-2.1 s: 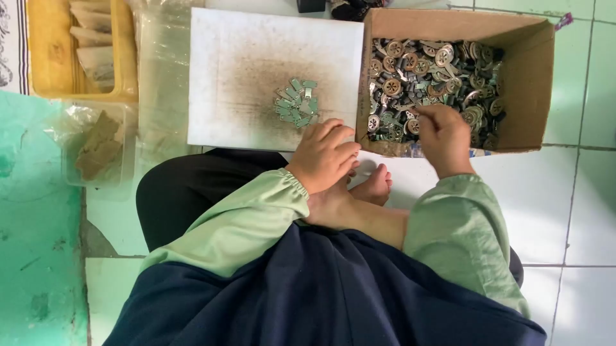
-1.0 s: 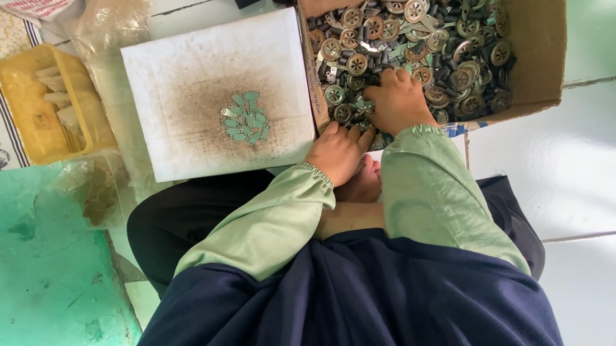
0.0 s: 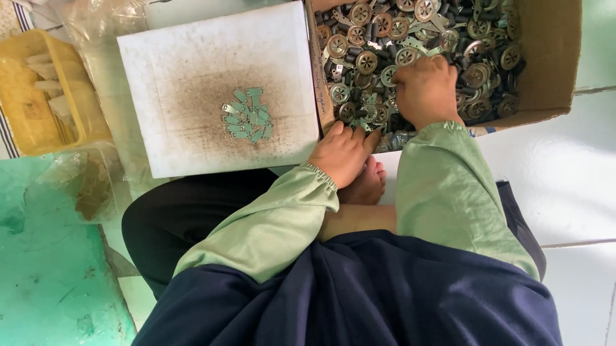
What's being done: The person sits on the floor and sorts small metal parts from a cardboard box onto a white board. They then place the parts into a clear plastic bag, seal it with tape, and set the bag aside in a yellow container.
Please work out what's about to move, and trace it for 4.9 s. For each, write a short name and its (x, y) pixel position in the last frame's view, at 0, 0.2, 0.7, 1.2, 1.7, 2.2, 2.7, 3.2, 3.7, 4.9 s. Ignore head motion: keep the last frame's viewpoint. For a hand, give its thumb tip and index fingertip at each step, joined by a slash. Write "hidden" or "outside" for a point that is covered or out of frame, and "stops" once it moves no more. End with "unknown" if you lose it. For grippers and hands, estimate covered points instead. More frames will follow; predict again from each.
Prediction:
right hand: (403, 81)/(395, 80) (399, 88)/(406, 57) (402, 87)/(399, 70) (403, 101)/(396, 97) (407, 91)/(397, 91) (400, 84)/(391, 81) (393, 89)/(388, 84) (388, 96)/(399, 89) (363, 106)/(365, 104) (431, 87)/(422, 88)

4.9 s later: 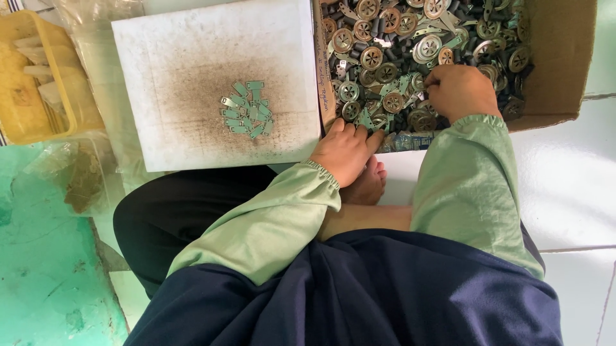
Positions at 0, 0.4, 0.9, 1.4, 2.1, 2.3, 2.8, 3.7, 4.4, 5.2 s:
small bunch of flat metal tabs: hidden hidden (368, 120) (367, 121) (375, 109) (374, 111) (372, 116) (231, 155) (242, 122) hidden
small flat metal tab: hidden hidden hidden hidden hidden hidden (403, 98) (310, 125) (257, 137) hidden
left hand: (365, 148)/(379, 130) (364, 149)/(375, 134) (363, 165)/(377, 135) (364, 167)/(375, 135) (379, 118)/(377, 116) (376, 119)/(374, 118) (369, 124)/(375, 111) (229, 161)/(226, 155) (239, 139)/(238, 134) (126, 168)/(130, 168)
right hand: (438, 87)/(428, 88) (433, 96)/(419, 89) (430, 98)/(432, 93) (423, 103)/(430, 97) (382, 109)/(384, 108) (383, 114)/(382, 106) (411, 105)/(405, 103) (318, 129)/(312, 119) (268, 139)/(257, 134) (206, 193)/(194, 193)

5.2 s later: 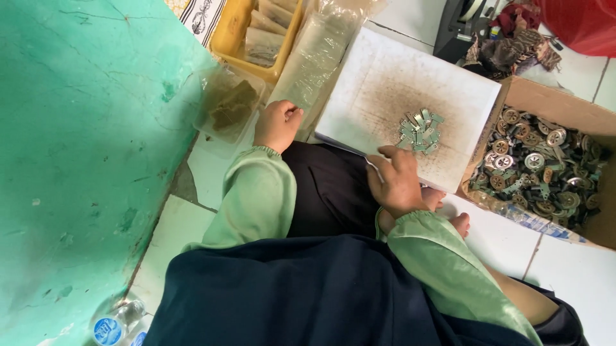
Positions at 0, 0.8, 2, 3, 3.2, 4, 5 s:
clear plastic bag: hidden hidden (352, 188) (482, 219) (465, 215) (451, 217) (472, 268)
left hand: (301, 113)/(296, 116) (309, 99)/(304, 78) (366, 212)/(366, 210) (398, 195)/(397, 195) (390, 195)/(389, 196) (382, 200)/(378, 198) (459, 268)/(481, 240)
right hand: (370, 163)/(369, 157) (300, 122)/(308, 120) (399, 218)/(407, 212) (553, 233)/(565, 233) (542, 228)/(551, 232) (528, 223)/(534, 226) (517, 272)/(518, 288)

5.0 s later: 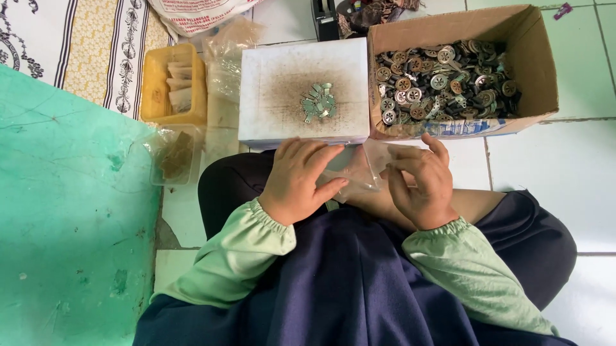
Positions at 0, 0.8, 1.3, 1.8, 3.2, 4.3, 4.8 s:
clear plastic bag: (354, 171) (337, 169) (322, 157) (326, 151) (319, 146) (325, 150) (250, 108)
small flat metal tab: hidden hidden hidden (344, 104) (316, 123) hidden hidden
left hand: (347, 177)/(344, 144) (338, 175)/(342, 153) (311, 147)/(314, 151) (311, 138)/(322, 134) (310, 132)/(322, 125) (314, 139)/(325, 132) (227, 105)/(233, 83)
right hand: (392, 158)/(394, 168) (330, 179)/(336, 184) (318, 165)/(318, 162) (345, 109)/(348, 101) (322, 122)/(316, 120) (336, 121)/(335, 112) (332, 115)/(337, 115)

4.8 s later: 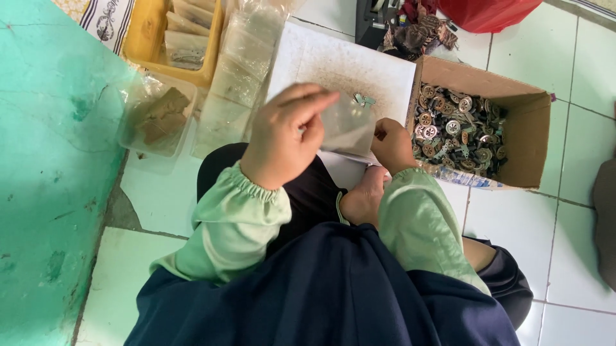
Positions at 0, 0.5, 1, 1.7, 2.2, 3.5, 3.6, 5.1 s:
clear plastic bag: (345, 127) (344, 115) (330, 11) (316, 86) (321, 94) (299, 100) (298, 100) (308, 106)
left hand: (311, 111)/(339, 93) (320, 97)/(341, 76) (293, 13)/outside (332, 106)/(345, 92) (338, 115)/(352, 102) (331, 108)/(342, 93) (332, 109)/(343, 93) (343, 121)/(355, 110)
right hand: (369, 134)/(372, 134) (361, 89)/(358, 93) (381, 95)/(382, 94) (359, 128)/(363, 124) (376, 132)/(377, 124) (351, 133)/(359, 124) (350, 134)/(358, 124) (353, 139)/(363, 129)

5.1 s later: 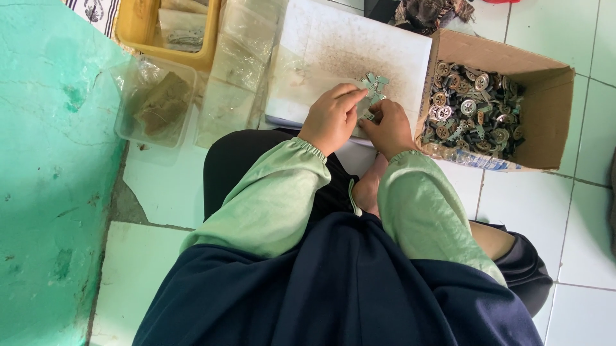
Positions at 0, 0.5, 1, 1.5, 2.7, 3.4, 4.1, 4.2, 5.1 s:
clear plastic bag: (316, 88) (317, 84) (319, 67) (313, 68) (312, 71) (311, 75) (305, 74) (305, 74) (313, 68)
small flat metal tab: hidden hidden hidden hidden hidden (385, 94) (363, 79) (368, 80) hidden
left hand: (353, 104)/(367, 91) (354, 104)/(367, 90) (354, 89)/(369, 67) (344, 84)/(357, 66) (346, 87)/(359, 70) (348, 95)/(360, 80) (345, 93)/(357, 75) (345, 91)/(357, 73) (342, 72)/(350, 52)
right hand: (362, 123)/(372, 111) (382, 113)/(392, 107) (407, 91)/(408, 84) (377, 99)/(384, 92) (374, 101)/(379, 100) (385, 105)/(386, 92) (366, 86)/(367, 80) (376, 84)/(379, 79) (384, 89)/(391, 91)

